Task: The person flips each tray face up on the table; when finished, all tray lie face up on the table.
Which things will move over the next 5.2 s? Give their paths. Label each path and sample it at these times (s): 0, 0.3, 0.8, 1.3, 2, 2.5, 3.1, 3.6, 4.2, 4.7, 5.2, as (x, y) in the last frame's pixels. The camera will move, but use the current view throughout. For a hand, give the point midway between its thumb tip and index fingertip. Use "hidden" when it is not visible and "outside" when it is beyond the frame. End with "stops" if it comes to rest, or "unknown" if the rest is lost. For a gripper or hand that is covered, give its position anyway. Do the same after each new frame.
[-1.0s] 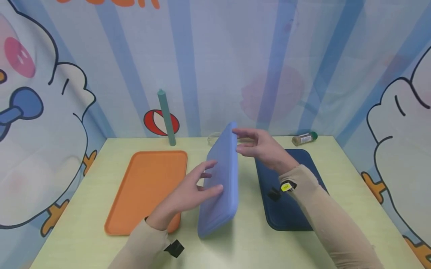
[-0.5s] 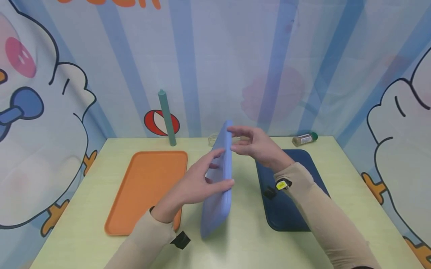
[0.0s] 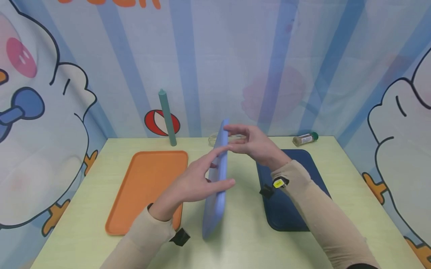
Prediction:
light blue tray: (217, 178) (219, 177) (221, 179) (224, 181) (225, 181) (223, 176) (220, 168) (220, 167) (220, 170) (222, 172) (223, 176)
left hand: (230, 160) (230, 162) (222, 163) (219, 165) (210, 162) (202, 161) (193, 160) (191, 160) (192, 165) (195, 169) (196, 175)
right hand: (224, 137) (222, 136) (217, 137) (213, 139) (216, 144) (229, 148) (240, 160) (241, 164) (245, 168) (247, 170) (248, 174)

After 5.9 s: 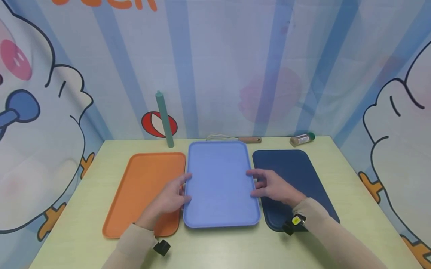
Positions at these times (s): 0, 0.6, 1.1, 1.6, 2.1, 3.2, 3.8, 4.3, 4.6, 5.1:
left hand: (193, 181) (193, 185) (192, 186) (193, 186) (193, 187) (191, 186) (191, 187) (193, 185) (196, 183) (218, 181)
right hand: (246, 179) (245, 182) (245, 183) (246, 183) (246, 183) (247, 184) (247, 186) (247, 186) (249, 183) (261, 175)

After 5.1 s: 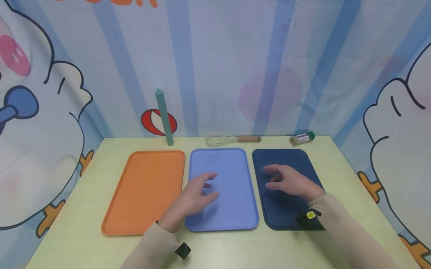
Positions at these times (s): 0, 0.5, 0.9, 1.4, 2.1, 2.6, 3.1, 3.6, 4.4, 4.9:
left hand: (217, 180) (243, 179) (257, 180) (266, 178) (268, 177) (270, 178) stops
right hand: (261, 173) (277, 164) (289, 160) (297, 160) (298, 160) (298, 160) stops

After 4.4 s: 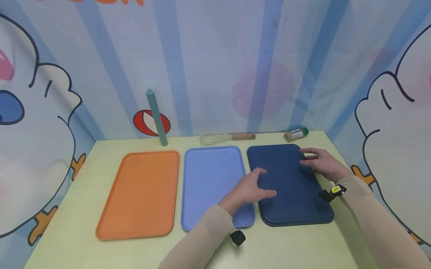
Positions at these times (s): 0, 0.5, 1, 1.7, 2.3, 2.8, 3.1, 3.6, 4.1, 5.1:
dark navy tray: (286, 184) (287, 182) (289, 182) (291, 180) (291, 178) (291, 176) (290, 175) (288, 173) (285, 171) (281, 169)
left hand: (267, 178) (266, 178) (267, 178) (268, 179) (269, 178) (270, 179) (271, 177) (286, 167) (304, 164) (307, 160)
right hand: (293, 154) (294, 153) (299, 153) (306, 152) (305, 150) (304, 145) (303, 141) (299, 136) (294, 133) (288, 134)

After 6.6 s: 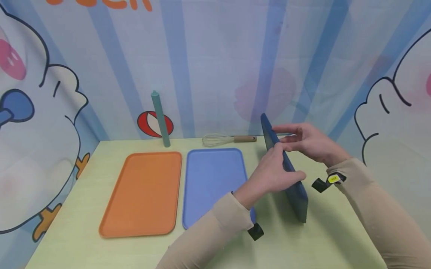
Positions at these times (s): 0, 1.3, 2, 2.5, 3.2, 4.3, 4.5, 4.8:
dark navy tray: (285, 167) (288, 175) (285, 173) (284, 172) (281, 170) (282, 173) (282, 174) (284, 176)
left hand: (290, 158) (276, 164) (267, 165) (262, 163) (256, 163) (252, 172) (252, 173) (254, 176)
right hand: (271, 137) (265, 145) (282, 153) (287, 160) (292, 162) (296, 164) stops

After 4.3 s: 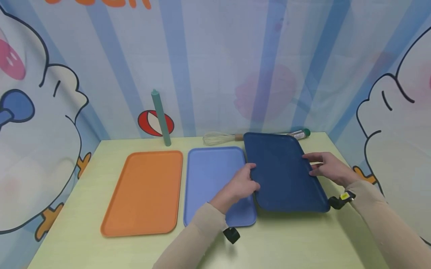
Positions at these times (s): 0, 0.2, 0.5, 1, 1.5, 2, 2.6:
dark navy tray: (283, 171) (284, 173) (285, 175) (285, 177) (284, 178) (286, 180) (287, 181)
left hand: (253, 170) (253, 172) (255, 174) (254, 177) (253, 178) (255, 181) (257, 182)

